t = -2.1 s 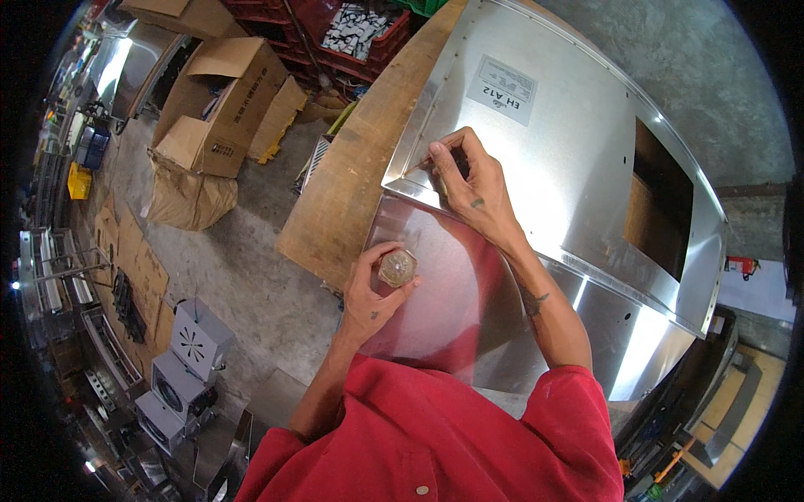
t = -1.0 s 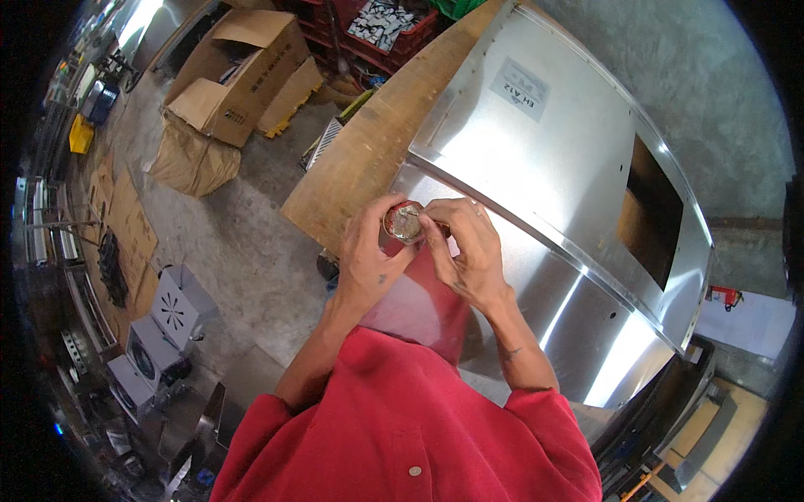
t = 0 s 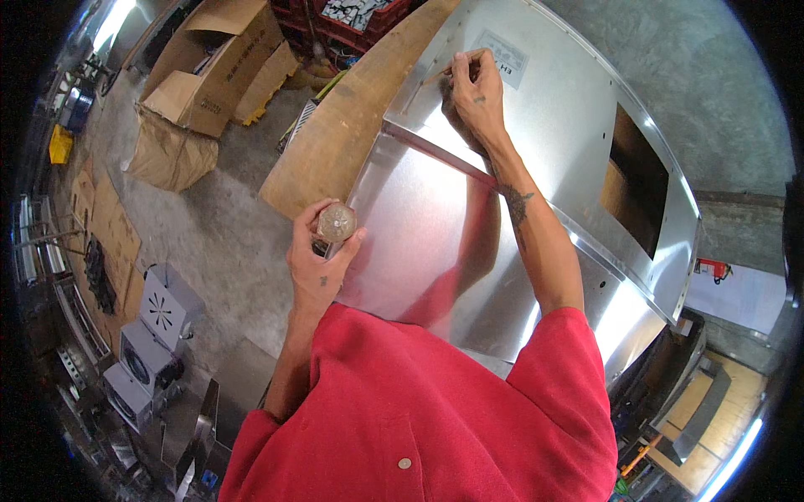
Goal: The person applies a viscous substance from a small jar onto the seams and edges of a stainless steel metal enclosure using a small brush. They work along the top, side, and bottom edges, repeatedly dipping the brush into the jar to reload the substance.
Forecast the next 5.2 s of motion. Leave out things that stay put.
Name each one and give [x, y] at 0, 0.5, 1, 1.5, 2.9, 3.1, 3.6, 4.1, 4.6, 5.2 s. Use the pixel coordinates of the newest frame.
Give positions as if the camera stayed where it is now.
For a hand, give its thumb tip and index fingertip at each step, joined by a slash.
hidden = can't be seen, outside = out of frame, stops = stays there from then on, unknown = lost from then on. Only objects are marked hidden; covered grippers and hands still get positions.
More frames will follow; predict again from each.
small glass jar: [335, 223] [339, 225] [341, 226] [344, 227] [359, 207] [360, 208] [352, 215] [347, 225] stops
small thin brush: [448, 73] [447, 72] [445, 72] [447, 71] [379, 199] [379, 198] [468, 49] [462, 51] stops
left hand: [360, 232]/[326, 201] [360, 236]/[328, 204] [364, 236]/[331, 205] [366, 237]/[333, 205] [380, 221]/[348, 181] [379, 221]/[348, 182] [374, 225]/[344, 190] [368, 234]/[337, 204] stops
right hand: [456, 55]/[459, 65] [454, 53]/[456, 64] [454, 53]/[456, 65] [455, 53]/[457, 64] [377, 209]/[376, 197] [386, 202]/[388, 193] [487, 34]/[486, 43] [473, 35]/[475, 47] stops

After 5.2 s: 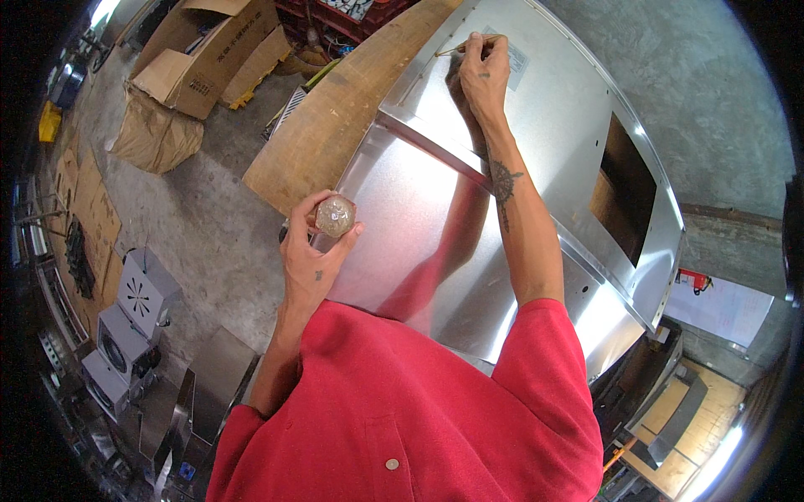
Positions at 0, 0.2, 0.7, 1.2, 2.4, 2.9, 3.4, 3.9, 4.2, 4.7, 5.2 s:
small glass jar: [334, 216] [334, 216] [334, 217] [334, 217] [351, 196] [355, 201] [351, 107] [417, 3] [423, 5] [432, 7] [431, 8]
small thin brush: [460, 48] [459, 47] [460, 47] [460, 47] [381, 188] [393, 197] [510, 60] [477, 30] [474, 32] stops
left hand: [356, 227]/[326, 193] [355, 227]/[326, 193] [354, 229]/[324, 194] [354, 229]/[324, 194] [365, 209]/[339, 168] [371, 219]/[348, 173] [382, 120]/[349, 85] [449, 10]/outside [451, 12]/outside [459, 18]/outside [461, 17]/outside
right hand: [473, 34]/[473, 44] [473, 34]/[473, 44] [474, 34]/[474, 43] [472, 32]/[473, 43] [384, 187]/[389, 179] [397, 192]/[405, 187] [528, 53]/[522, 63] [493, 19]/[489, 30] [489, 18]/[487, 28] stops

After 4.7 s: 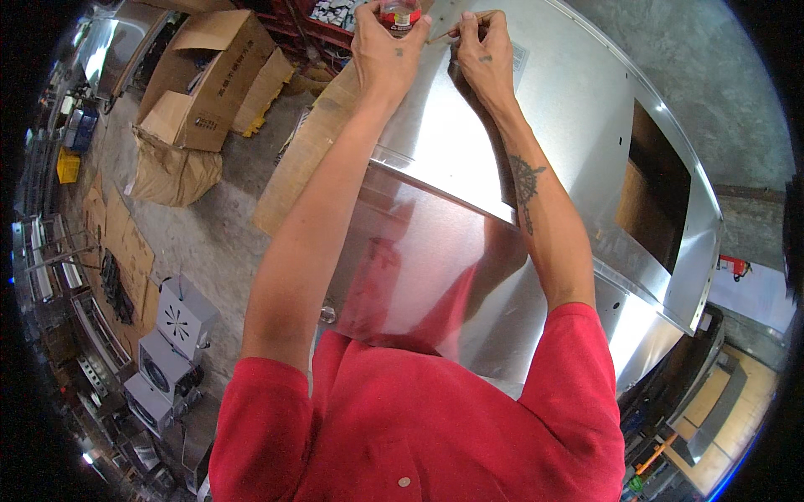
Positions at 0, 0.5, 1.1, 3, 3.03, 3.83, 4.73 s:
small glass jar: [400, 14] [398, 15] [403, 15] [419, 25] [419, 22] [430, 18] [417, 18]
small thin brush: [452, 33] [450, 34] [453, 32] [468, 39] [469, 36] outside outside
left hand: [431, 20]/[379, 6] [432, 19]/[378, 5] [434, 19]/[384, 7] [436, 21]/[400, 7] [437, 22]/[405, 9] [452, 28]/[413, 7] [439, 32]/outside
right hand: [464, 15]/[467, 23] [462, 15]/[465, 25] [464, 15]/[467, 25] [470, 23]/[473, 29] [473, 24]/[474, 27] outside/[519, 0] outside

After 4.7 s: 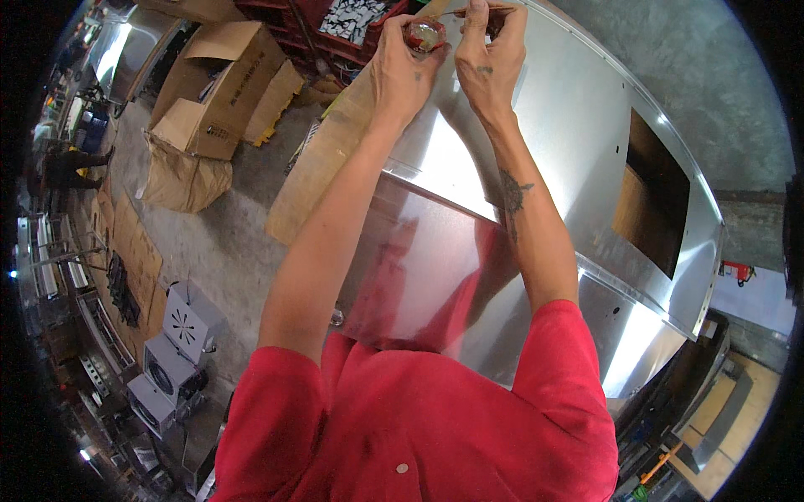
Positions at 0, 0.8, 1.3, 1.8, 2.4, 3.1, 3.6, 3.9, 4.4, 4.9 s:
small glass jar: [425, 35] [418, 35] [397, 34] [400, 33] [401, 34] [404, 33] [413, 36] [416, 35] [412, 36] [408, 35]
small thin brush: [465, 11] [475, 8] [480, 32] [453, 45] [453, 45] [468, 37] [457, 18] [440, 22] [493, 12] [472, 28]
left hand: [445, 48]/[414, 17] [440, 44]/[411, 17] [425, 38]/[382, 25] [426, 37]/[386, 22] [427, 37]/[387, 23] [428, 39]/[390, 24] [436, 45]/[401, 17] [431, 46]/[403, 17] [434, 43]/[399, 19] [433, 42]/[396, 20]
right hand: [476, 1]/[479, 9] outside/[485, 8] [491, 17]/[489, 28] [459, 25]/[463, 36] [460, 25]/[463, 36] [476, 17]/[477, 27] [460, 5]/[465, 14] [440, 13]/[447, 16] [504, 0]/[499, 9] [481, 11]/[484, 20]

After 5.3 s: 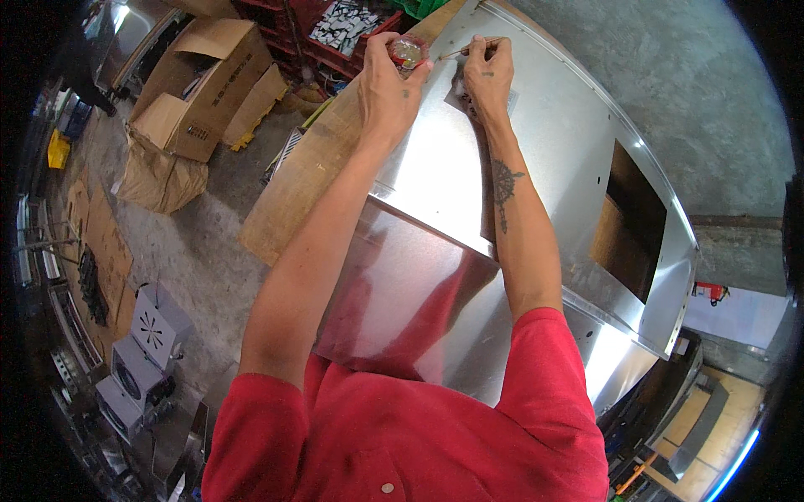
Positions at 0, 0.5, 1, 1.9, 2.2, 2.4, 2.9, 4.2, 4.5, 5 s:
small thin brush: [464, 51] [464, 51] [465, 52] [464, 53] [479, 45] [462, 29] [434, 40] [476, 39] stops
left hand: [432, 62]/[395, 37] [434, 62]/[396, 38] [433, 61]/[397, 38] [433, 61]/[395, 37] [433, 63]/[399, 37] [427, 68]/[397, 38] [418, 72]/[397, 36] [440, 65]/[401, 37] stops
right hand: [476, 35]/[478, 46] [476, 34]/[476, 45] [476, 36]/[480, 45] [476, 38]/[478, 46] [495, 33]/[494, 42] [472, 14]/[473, 25] [433, 32]/[440, 38] [489, 25]/[491, 35] stops

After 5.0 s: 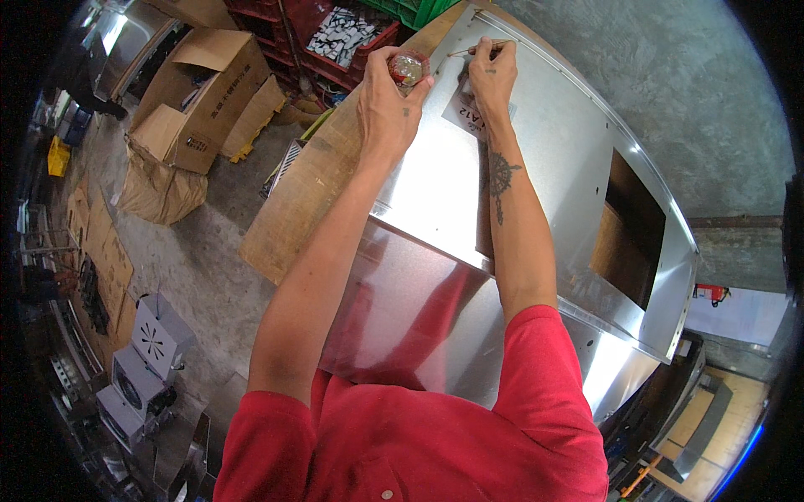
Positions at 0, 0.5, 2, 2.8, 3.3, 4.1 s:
small thin brush: [471, 50] [472, 50] [469, 40] [505, 34] [482, 41] [480, 38]
right hand: [485, 38]/[486, 47] [484, 36]/[484, 47] [480, 25]/[480, 35] [520, 22]/[519, 32] [496, 26]/[499, 34] [493, 25]/[494, 36]

